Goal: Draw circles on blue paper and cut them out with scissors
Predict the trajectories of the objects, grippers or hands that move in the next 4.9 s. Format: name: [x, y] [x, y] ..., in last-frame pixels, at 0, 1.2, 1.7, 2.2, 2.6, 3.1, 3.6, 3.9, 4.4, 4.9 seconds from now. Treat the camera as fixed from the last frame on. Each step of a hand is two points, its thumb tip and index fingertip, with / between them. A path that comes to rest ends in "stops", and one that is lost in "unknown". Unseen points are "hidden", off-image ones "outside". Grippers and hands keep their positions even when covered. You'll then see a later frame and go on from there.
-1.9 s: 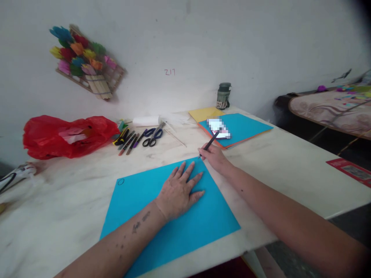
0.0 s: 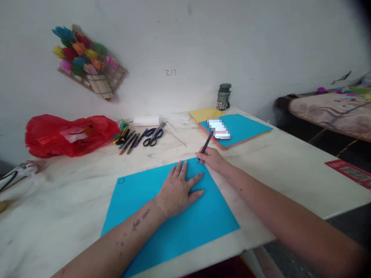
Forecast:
black drawing pen: [206, 145] [207, 144] [207, 145] [207, 144] [211, 143] [212, 145] [215, 146] [217, 152] [213, 148] [209, 147]
right hand: [196, 154]/[199, 156] [198, 153]/[201, 155] [199, 152]/[202, 154] [199, 151]/[202, 153] [200, 148]/[202, 151] [200, 149]/[201, 150] [200, 150]/[199, 149] [202, 146]/[197, 149] [198, 148]/[197, 150] [196, 153]/[196, 153]

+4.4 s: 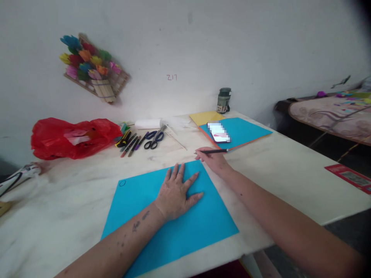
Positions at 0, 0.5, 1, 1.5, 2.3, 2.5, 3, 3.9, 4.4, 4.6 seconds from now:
blue paper sheet with drawn circles: [168, 215] [168, 215] [167, 214] [173, 212] [168, 201] [178, 198] [185, 190] [176, 193] [167, 162] [167, 155]
black drawing pen: [212, 151] [208, 151] [211, 152] [213, 155] [203, 146] [189, 136] [178, 133] [185, 138] stops
black-handled scissors: [155, 141] [155, 141] [155, 141] [155, 141] [155, 141] [155, 141] [155, 141] [157, 140] [168, 142] [161, 147]
left hand: [202, 196]/[198, 172] [202, 196]/[199, 174] [191, 176]/[185, 161] [190, 174]/[178, 167] [159, 155]/[158, 159] [155, 163]/[155, 162] [150, 165]/[151, 162] [148, 168]/[151, 163] [139, 161]/[137, 156] [142, 161]/[142, 157]
right hand: [198, 152]/[196, 153] [196, 156]/[196, 156] [198, 153]/[196, 153] [200, 151]/[197, 148] [192, 149]/[193, 152] [188, 134]/[186, 131] [180, 138]/[184, 140] [152, 145]/[152, 141] [163, 148]/[164, 142] [159, 156]/[158, 148]

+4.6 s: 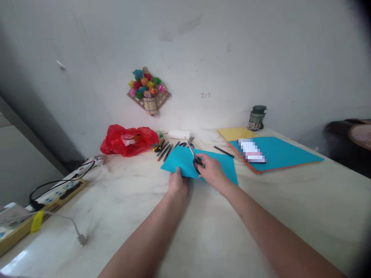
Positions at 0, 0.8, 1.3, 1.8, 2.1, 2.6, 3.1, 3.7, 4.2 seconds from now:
blue paper sheet with drawn circles: [198, 165] [188, 162] [188, 160] [179, 156] [174, 154] [179, 156] stops
black-handled scissors: [194, 157] [195, 161] [210, 151] [207, 158] [198, 176] [194, 177] stops
left hand: [178, 167]/[178, 163] [163, 159]/[169, 163] [176, 162]/[175, 159] unknown
right hand: [196, 165]/[194, 158] [200, 170]/[197, 157] [207, 161]/[209, 150] [202, 163]/[204, 158] [196, 181]/[197, 181] [192, 180]/[197, 186] [190, 178]/[196, 184] stops

